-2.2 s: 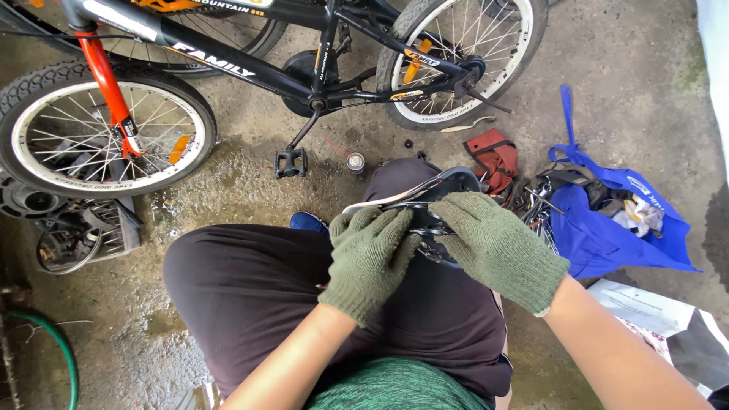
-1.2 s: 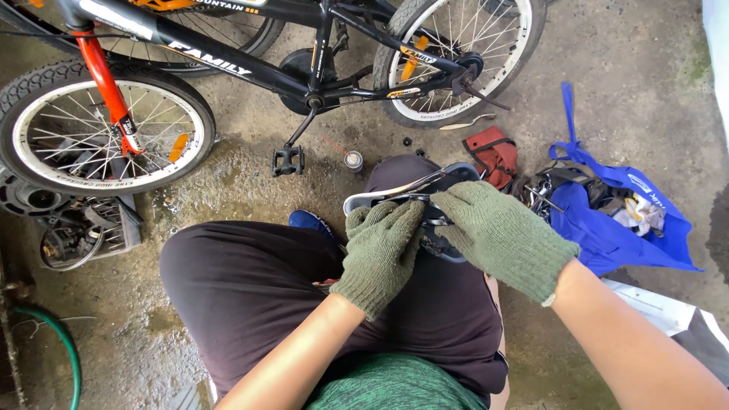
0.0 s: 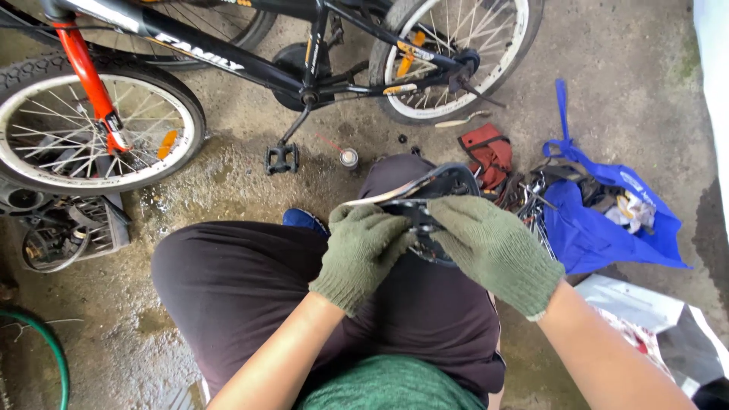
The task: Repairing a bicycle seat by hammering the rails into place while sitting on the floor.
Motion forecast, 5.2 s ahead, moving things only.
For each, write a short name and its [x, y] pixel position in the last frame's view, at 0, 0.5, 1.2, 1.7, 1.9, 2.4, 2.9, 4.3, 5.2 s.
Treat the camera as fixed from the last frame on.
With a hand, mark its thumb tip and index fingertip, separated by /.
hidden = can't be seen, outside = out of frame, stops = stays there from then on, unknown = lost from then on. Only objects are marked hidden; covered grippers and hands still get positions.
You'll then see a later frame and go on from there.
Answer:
black bicycle seat: [417, 211] [419, 210] [406, 207] [362, 206] [361, 190] [367, 182] [377, 173] [393, 217] [393, 218]
ball-peen hammer: hidden hidden [460, 198] [460, 198] [454, 202] [464, 200] [507, 217] [543, 252] [566, 244]
left hand: [414, 237]/[410, 224] [411, 238]/[413, 217] [390, 242]/[411, 213] [330, 254]/[347, 199] [337, 237]/[344, 179] [341, 226]/[350, 170] [328, 203]/[389, 179] [360, 258]/[389, 222] [367, 255]/[388, 224]
right hand: [434, 231]/[433, 203] [429, 236]/[429, 200] [413, 228]/[428, 196] [455, 210]/[456, 215] [441, 217]/[450, 223] [443, 215]/[455, 221] [473, 227]/[470, 242] [474, 262]/[472, 215] [487, 276]/[499, 220]

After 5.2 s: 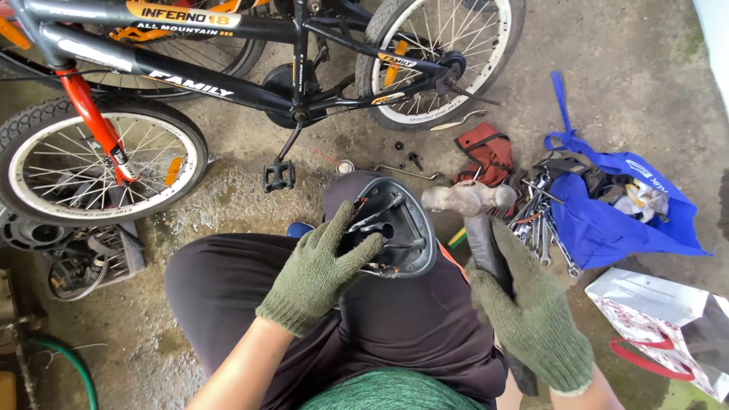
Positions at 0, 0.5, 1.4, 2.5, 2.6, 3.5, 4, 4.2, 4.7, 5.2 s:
ball-peen hammer: [490, 268] [468, 271] [427, 292] [500, 258] [519, 235] [465, 217] hidden hidden hidden hidden
left hand: [361, 268]/[378, 237] [358, 275]/[352, 219] [361, 274]/[359, 219] [366, 268]/[380, 236] [370, 269]/[373, 238] [360, 281]/[358, 251] [361, 273]/[365, 244] [363, 271]/[364, 247] stops
right hand: [478, 284]/[487, 227] [464, 290]/[469, 234] [432, 304]/[436, 252] [527, 229]/[497, 235] [515, 223]/[525, 201] [456, 222]/[468, 200] [400, 247]/[402, 229] [398, 232]/[405, 244] [392, 231]/[398, 228] [396, 245]/[399, 223]

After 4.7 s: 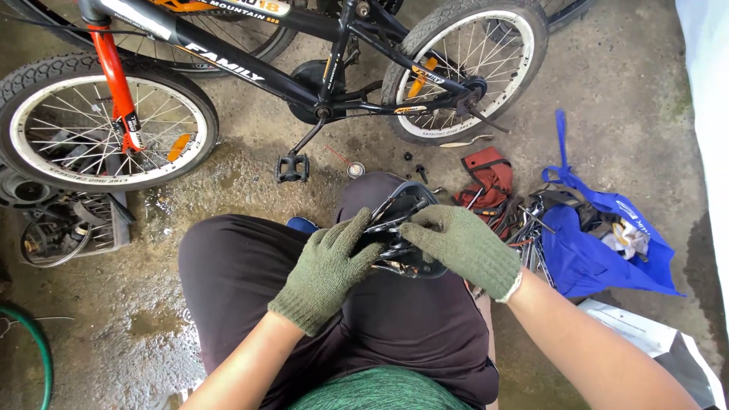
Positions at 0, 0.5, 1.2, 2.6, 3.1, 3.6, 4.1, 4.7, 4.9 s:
black bicycle seat: [399, 232] [397, 232] [396, 233] [395, 227] [403, 229] [405, 233] [411, 231] [421, 235] [418, 235]
ball-peen hammer: hidden hidden hidden hidden hidden [448, 258] [521, 243] [499, 283] [507, 273]
left hand: [378, 267]/[373, 246] [379, 269]/[375, 245] [380, 268]/[374, 246] [393, 273]/[400, 249] [378, 267]/[389, 239] [380, 263]/[392, 244] [384, 269]/[396, 239] [392, 276]/[409, 237] [395, 275]/[409, 239]
right hand: [406, 229]/[408, 229] [408, 243]/[412, 223] [404, 252]/[401, 223] [395, 259]/[385, 233] [465, 224]/[471, 183] [444, 261]/[447, 256] [515, 248]/[512, 251] [477, 315]/[489, 274] [488, 298]/[497, 276]

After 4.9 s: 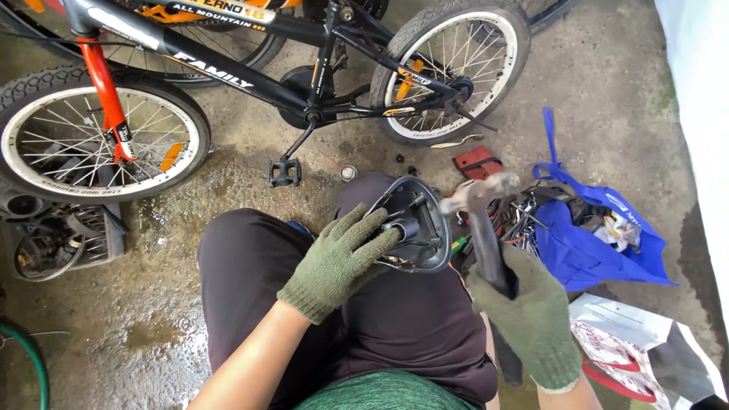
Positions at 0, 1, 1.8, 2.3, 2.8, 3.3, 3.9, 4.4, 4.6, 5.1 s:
ball-peen hammer: [491, 260] [486, 278] [470, 284] [492, 274] [455, 281] [475, 274] [451, 275] [460, 278] [455, 268] [469, 277]
right hand: [473, 285]/[482, 264] [471, 292]/[465, 291] [464, 303]/[459, 267] [479, 298]/[477, 274] [446, 299]/[459, 255] [462, 296]/[475, 247] [445, 298]/[453, 244] [448, 293]/[463, 248] [446, 286]/[452, 238] [458, 301]/[457, 260]

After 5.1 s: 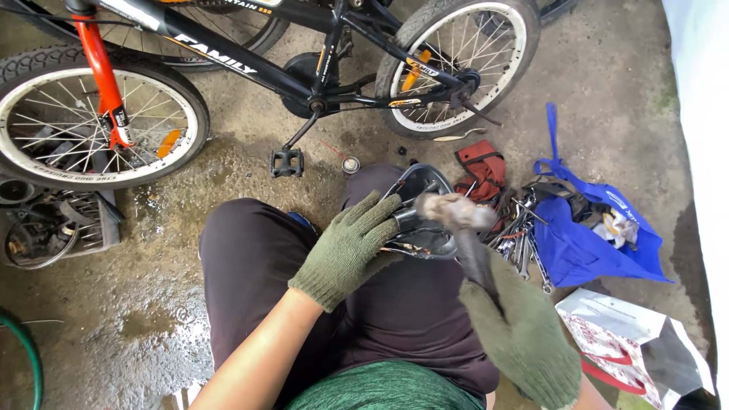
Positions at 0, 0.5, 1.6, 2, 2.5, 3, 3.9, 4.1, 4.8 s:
black bicycle seat: [415, 214] [414, 214] [409, 193] [411, 170] [428, 184] [407, 200] [406, 201] stops
ball-peen hammer: [480, 273] [466, 274] [471, 209] [477, 210] stops
left hand: [391, 256]/[398, 223] [391, 256]/[399, 219] [394, 244]/[369, 185] [389, 223]/[373, 171] [404, 246]/[382, 195] [395, 249]/[373, 195] [393, 253]/[373, 201] [392, 252]/[372, 201] [392, 249]/[401, 210]
right hand: [469, 297]/[468, 256] [463, 292]/[461, 251] [457, 208]/[468, 203] [483, 169]/[493, 156] [442, 220]/[454, 191] [419, 208]/[421, 191] [406, 222]/[417, 197] [405, 223]/[419, 199] [400, 205]/[402, 198]

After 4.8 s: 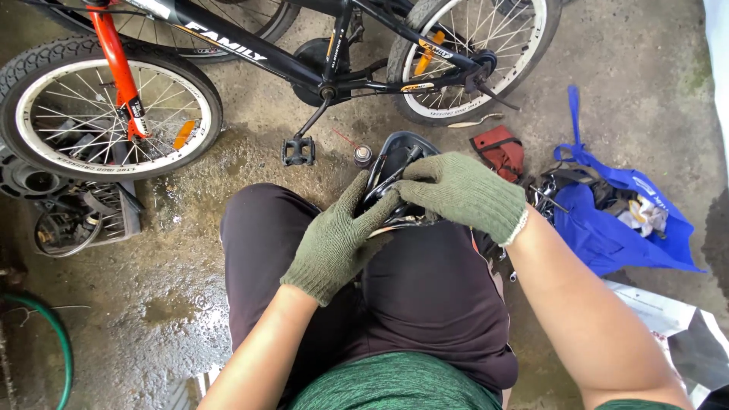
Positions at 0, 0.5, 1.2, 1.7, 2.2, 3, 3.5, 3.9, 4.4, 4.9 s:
black bicycle seat: [399, 186] [403, 184] [408, 176] [386, 181] [385, 155] [385, 128] [375, 144] [344, 128] [308, 124] [298, 125]
ball-peen hammer: [485, 197] [485, 197] [485, 197] [485, 197] [479, 214] [583, 150] [485, 224] [462, 202] [409, 190] [372, 198]
left hand: [390, 235]/[398, 194] [388, 233]/[393, 182] [386, 227]/[393, 167] [369, 237]/[356, 172] [372, 210]/[357, 163] [379, 190]/[368, 144] [355, 204]/[358, 139] [367, 201]/[326, 126] [344, 189]/[291, 128] [337, 186]/[292, 131]
right hand: [398, 190]/[402, 184] [406, 187]/[408, 191] [417, 194]/[412, 172] [484, 177]/[485, 179] [471, 229]/[480, 238] [558, 209]/[560, 190] [479, 270]/[499, 228] [463, 264]/[498, 204] [416, 245]/[427, 196] [388, 245]/[417, 192]

